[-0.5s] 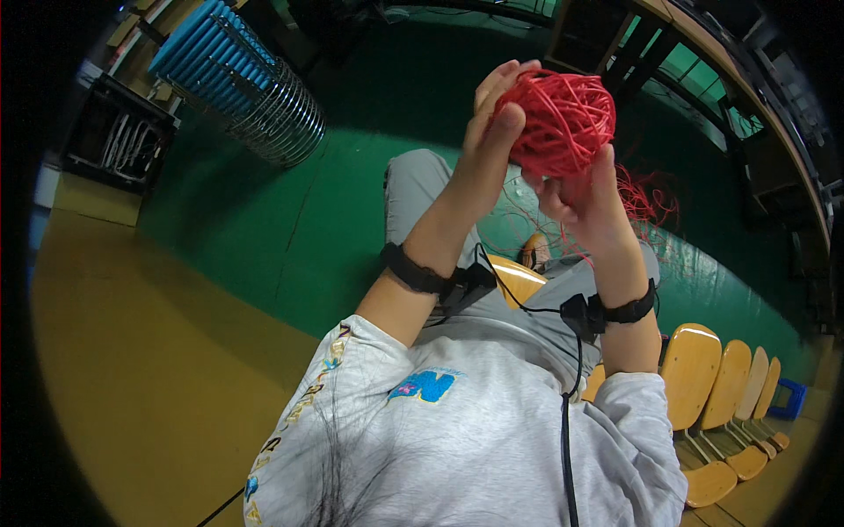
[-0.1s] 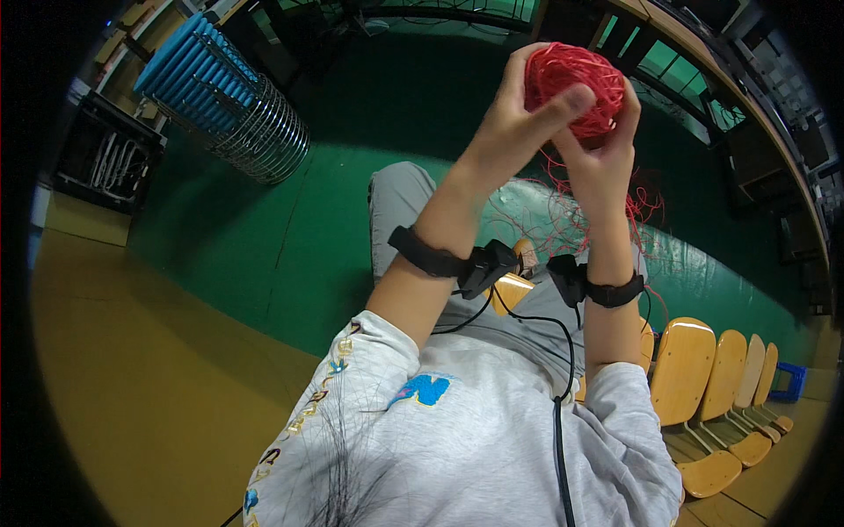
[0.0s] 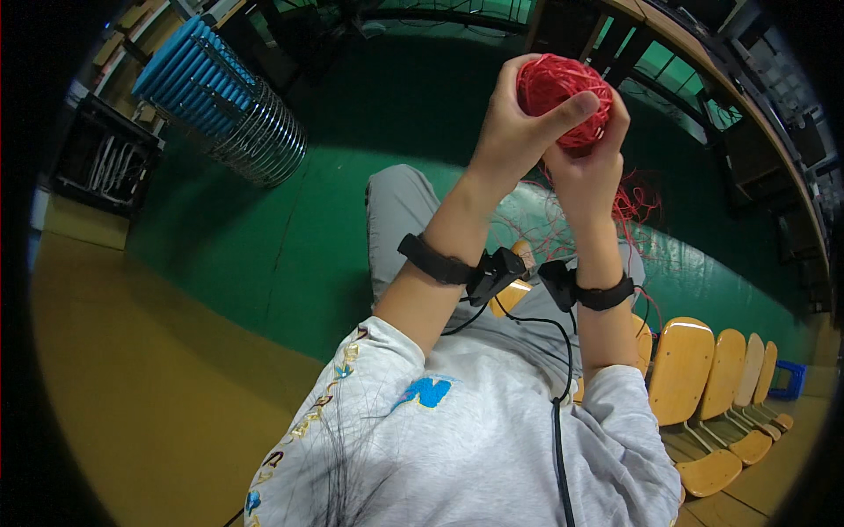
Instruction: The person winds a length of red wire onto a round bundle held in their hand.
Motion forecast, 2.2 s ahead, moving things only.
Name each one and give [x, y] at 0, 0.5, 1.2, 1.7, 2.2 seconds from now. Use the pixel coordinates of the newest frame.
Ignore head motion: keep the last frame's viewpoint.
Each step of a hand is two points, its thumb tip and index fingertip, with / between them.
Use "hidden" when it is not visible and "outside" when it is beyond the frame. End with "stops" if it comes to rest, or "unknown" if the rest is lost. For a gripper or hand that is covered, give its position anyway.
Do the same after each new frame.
ball of red wire: [564, 101] [548, 124] [540, 136] [533, 151] [530, 163]
left hand: [584, 106]/[551, 61] [554, 102]/[539, 87] [546, 122]/[545, 103] [503, 111]/[525, 113] [542, 143]/[544, 141]
right hand: [532, 128]/[609, 85] [512, 152]/[591, 110] [506, 164]/[585, 121] [503, 184]/[572, 132] [506, 197]/[563, 138]

